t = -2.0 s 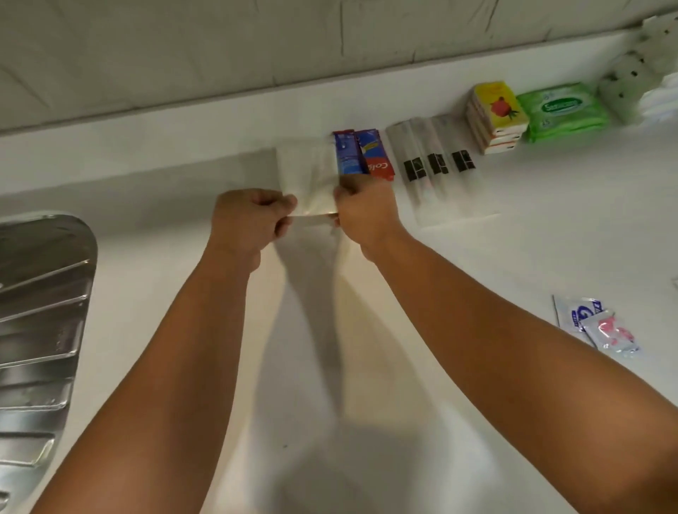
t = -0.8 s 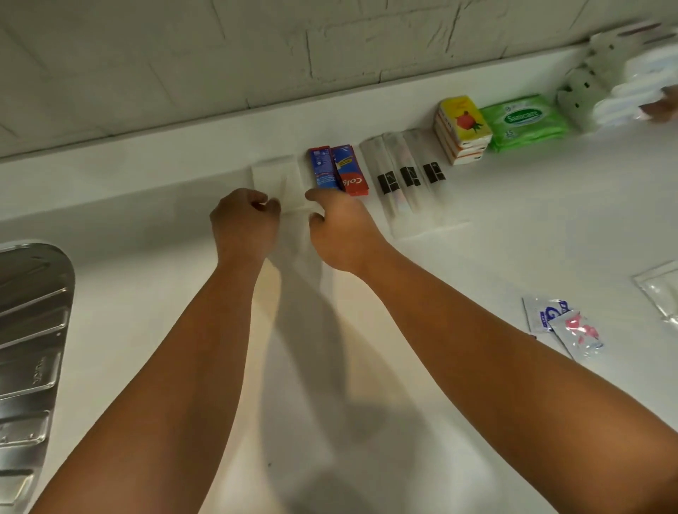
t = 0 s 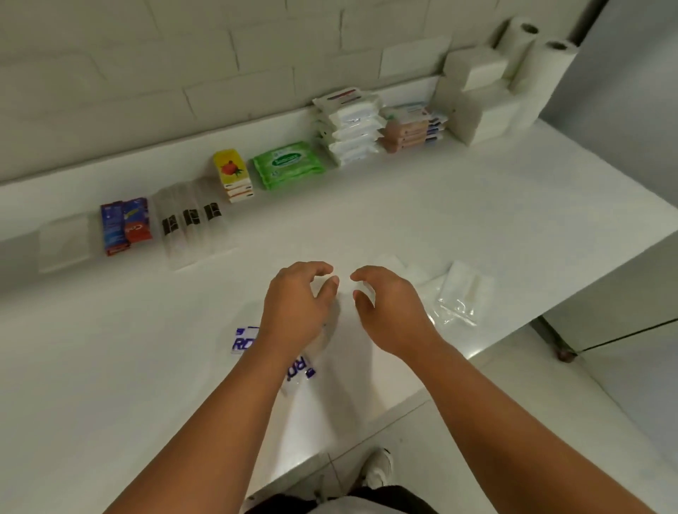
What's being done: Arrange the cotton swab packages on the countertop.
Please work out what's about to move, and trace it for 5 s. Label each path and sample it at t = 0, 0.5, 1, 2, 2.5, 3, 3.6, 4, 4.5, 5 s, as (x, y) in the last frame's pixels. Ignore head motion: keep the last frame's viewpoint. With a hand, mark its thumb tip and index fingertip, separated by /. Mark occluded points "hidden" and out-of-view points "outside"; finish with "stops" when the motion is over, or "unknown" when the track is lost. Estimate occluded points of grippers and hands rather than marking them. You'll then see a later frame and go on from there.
clear cotton swab packet: (466, 293) (463, 288) (469, 291) (247, 268) (83, 264) (67, 238) (73, 238) stops
left hand: (333, 276)/(330, 266) (465, 305)/(443, 286) (459, 292)/(447, 291) (221, 276)/(213, 271) (57, 291)/(52, 293) (41, 250)/(37, 257) (41, 250)/(46, 257) (57, 250)/(57, 242) (242, 272)/(237, 258) (420, 308)/(405, 280)
right hand: (358, 291)/(353, 275) (478, 298)/(483, 272) (477, 285)/(483, 272) (271, 271)/(267, 279) (104, 275)/(100, 276) (50, 259)/(71, 237) (44, 262)/(71, 254) (77, 271)/(90, 249) (269, 280)/(264, 268) (447, 300)/(442, 279)

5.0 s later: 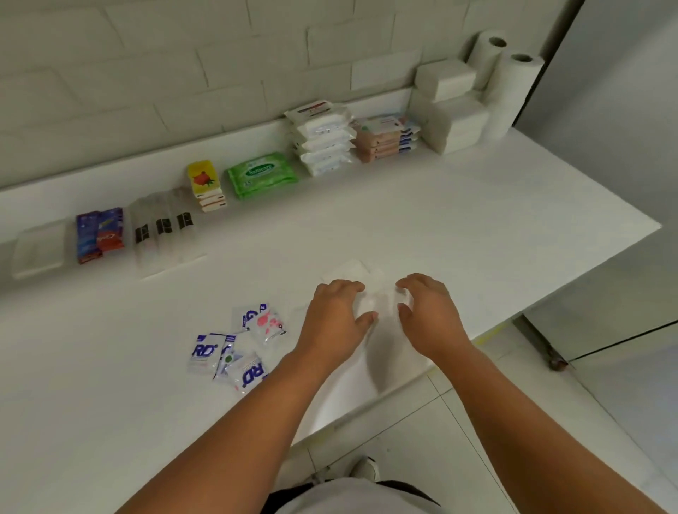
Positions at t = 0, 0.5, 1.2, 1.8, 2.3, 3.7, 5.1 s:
clear cotton swab packet: (385, 302) (413, 302) (338, 291) (136, 275) outside (47, 245) (47, 245)
clear cotton swab packet: (317, 293) (317, 293) (317, 293) (317, 293) hidden hidden (388, 294)
left hand: (374, 313)/(362, 286) (394, 301)/(385, 287) (316, 261)/(315, 258) (126, 302)/(128, 301) outside (15, 257)/(19, 253) (388, 315)/(362, 280)
right hand: (403, 305)/(400, 285) (415, 316)/(423, 280) (366, 281)/(361, 289) (180, 294)/(176, 294) (58, 272)/(43, 264) (29, 268)/(47, 254) (394, 311)/(387, 271)

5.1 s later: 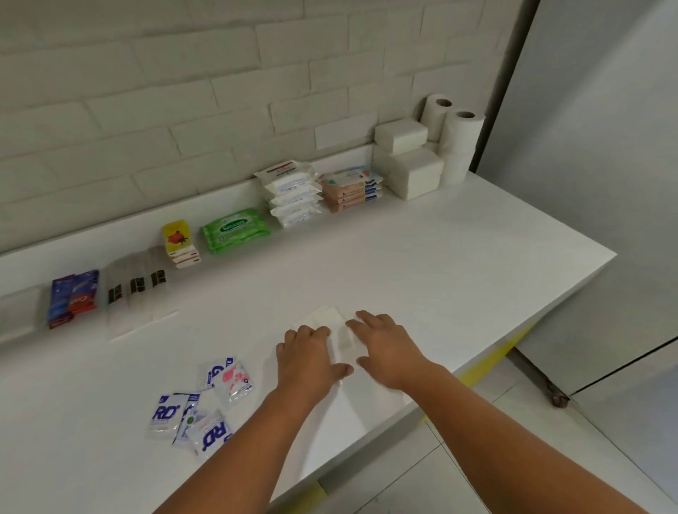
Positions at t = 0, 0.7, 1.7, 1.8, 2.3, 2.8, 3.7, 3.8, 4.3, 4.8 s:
clear cotton swab packet: (343, 341) (314, 328) (3, 341) outside (1, 311) outside (9, 315) stops
left hand: (353, 362)/(327, 327) (305, 324)/(300, 310) outside outside outside outside (170, 307)/(170, 301) (210, 310)/(210, 302) (319, 325)/(303, 295) (321, 316)/(315, 300)
right hand: (359, 357)/(350, 317) (326, 330)/(336, 329) (24, 352)/(17, 361) (10, 345)/(9, 350) (4, 329)/(19, 309) outside/(4, 306) (207, 311)/(197, 298) (244, 313)/(239, 299) (324, 342)/(350, 324) (339, 326)/(347, 325)

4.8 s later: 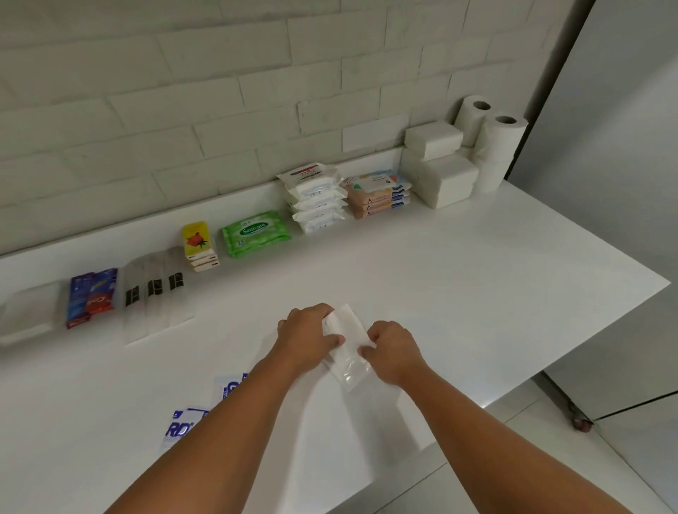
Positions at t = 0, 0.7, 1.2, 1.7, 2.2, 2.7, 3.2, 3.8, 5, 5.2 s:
clear cotton swab packet: (347, 343) (210, 335) (32, 326) (13, 311) (16, 313) stops
clear cotton swab packet: hidden (367, 347) (367, 347) (367, 347) (367, 347) (367, 347) (367, 347) (349, 345) (111, 353) (50, 342)
left hand: (342, 335)/(335, 317) (178, 345)/(177, 340) outside outside outside (22, 338)/(28, 334) (215, 352)/(218, 336) (342, 367)/(325, 328) (55, 367)/(57, 367) outside
right hand: (360, 348)/(369, 347) (211, 316)/(201, 297) (42, 351)/(39, 357) (26, 322)/(37, 309) (11, 329)/(36, 308) (7, 334)/(36, 327) (239, 349)/(244, 338) (350, 373)/(371, 350) (105, 362)/(134, 341) (24, 371)/(25, 372)

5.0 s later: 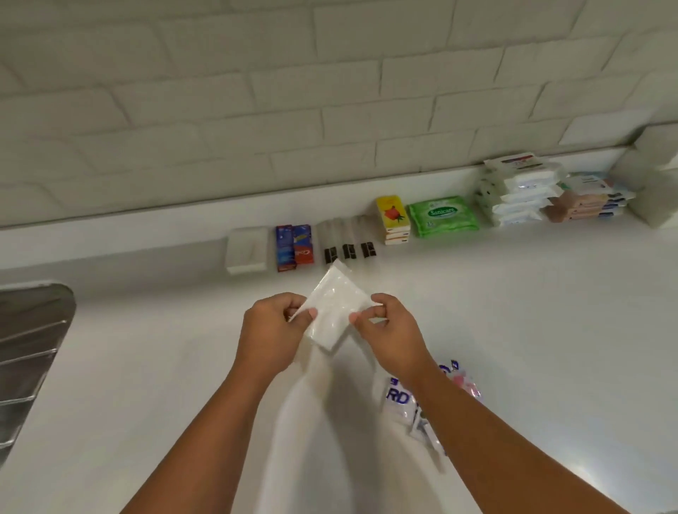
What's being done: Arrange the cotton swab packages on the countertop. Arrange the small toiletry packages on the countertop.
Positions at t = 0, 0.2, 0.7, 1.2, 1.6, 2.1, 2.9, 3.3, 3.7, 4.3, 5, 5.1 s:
clear cotton swab packet: (334, 305) (282, 281) (238, 244) stops
white sachet with blue RD lettering: (434, 437) (434, 437) (434, 437) (434, 437) (434, 437) (434, 437) (438, 434) (363, 372) (221, 305) (197, 252) (205, 249) (207, 249)
left hand: (312, 308)/(314, 309) (258, 290)/(260, 291) (220, 253)/(219, 257) (227, 252)/(226, 261) (224, 257)/(218, 249) (339, 360)/(336, 341) (430, 438)/(427, 415) (351, 382)/(351, 379) (206, 325)/(209, 321) (195, 256)/(194, 257) (194, 250)/(189, 271) (191, 255)/(191, 274)
right hand: (351, 315)/(366, 301) (281, 304)/(278, 304) (252, 257)/(253, 250) (253, 263)/(257, 252) (243, 267)/(251, 254) (368, 352)/(358, 334) (449, 446)/(451, 446) (378, 382)/(375, 398) (236, 316)/(228, 321) (211, 258)/(209, 254) (213, 266)/(217, 259) (214, 272)/(219, 261)

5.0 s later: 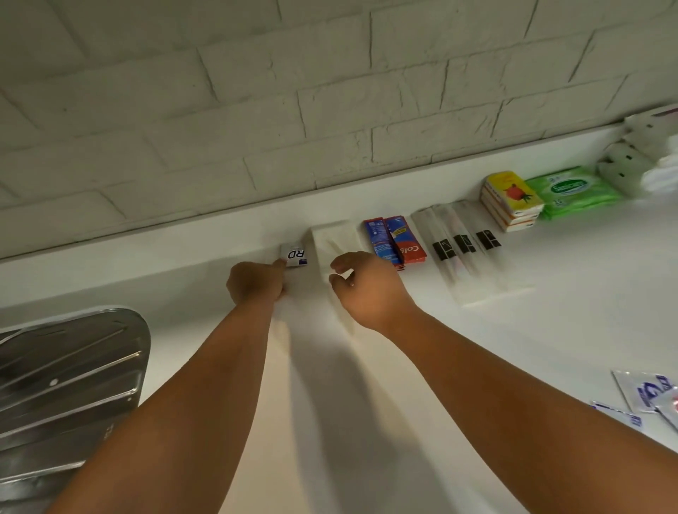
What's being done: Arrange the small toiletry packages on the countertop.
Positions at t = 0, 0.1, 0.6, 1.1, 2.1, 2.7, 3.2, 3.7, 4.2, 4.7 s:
white sachet with blue RD lettering: hidden hidden hidden (594, 424) (610, 433) (417, 348) (260, 264) (266, 258) (252, 248) hidden
white sachet with barcode and green dot: hidden hidden hidden outside outside (515, 351) (354, 289) (320, 273) (271, 243) (262, 251)
left hand: (285, 257)/(281, 283) (290, 264)/(292, 287) (477, 364)/(470, 349) (636, 454)/(597, 418) (630, 458)/(618, 449) (416, 364)/(426, 377) (261, 271)/(264, 276) (265, 261)/(259, 265) (262, 258)/(269, 257) (258, 257)/(259, 267)
right hand: (333, 276)/(331, 266) (341, 283)/(339, 269) (535, 363)/(514, 332) outside outside (534, 351)/(518, 351) (367, 294)/(357, 286) (335, 280)/(324, 273) (287, 253)/(272, 256) (297, 289)/(292, 266)

